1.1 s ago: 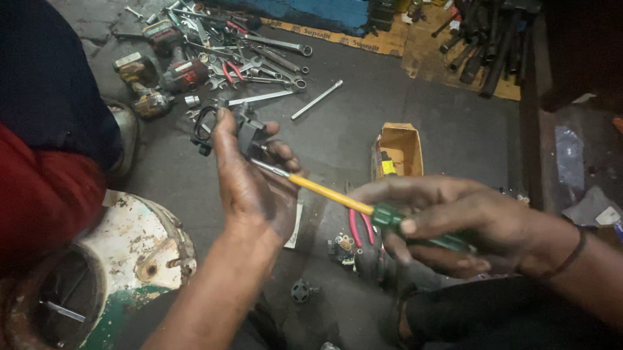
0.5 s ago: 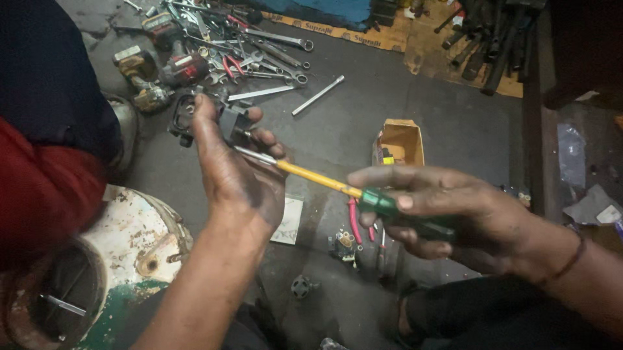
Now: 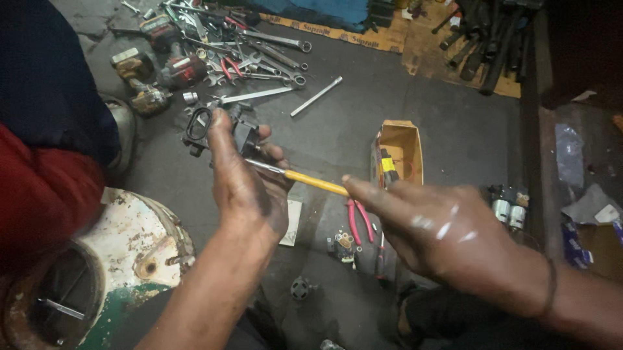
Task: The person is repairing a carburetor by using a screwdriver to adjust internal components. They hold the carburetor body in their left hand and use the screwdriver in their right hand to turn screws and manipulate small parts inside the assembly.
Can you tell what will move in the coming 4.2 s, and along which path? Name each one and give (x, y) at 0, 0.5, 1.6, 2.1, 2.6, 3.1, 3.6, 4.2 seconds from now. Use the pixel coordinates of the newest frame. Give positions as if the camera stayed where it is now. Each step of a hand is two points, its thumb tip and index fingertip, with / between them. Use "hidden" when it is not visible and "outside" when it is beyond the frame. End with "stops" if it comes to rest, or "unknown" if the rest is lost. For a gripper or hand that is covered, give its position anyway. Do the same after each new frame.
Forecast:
screwdriver with green handle and yellow shaft: (345, 192) (337, 198) (356, 184) (354, 185) (348, 189) (355, 188) (370, 168) (366, 171)
left hand: (212, 112)/(248, 126) (199, 109)/(241, 125) (199, 108)/(243, 122) (199, 108)/(231, 117) (203, 111)/(239, 123) (199, 109)/(235, 120) (208, 106)/(261, 126) (205, 102)/(240, 107)
right hand: (390, 210)/(360, 171) (388, 233)/(348, 197) (430, 187)/(370, 177) (394, 218)/(366, 176) (395, 227)/(368, 187) (410, 202)/(383, 186) (443, 166)/(395, 166) (434, 161)/(390, 181)

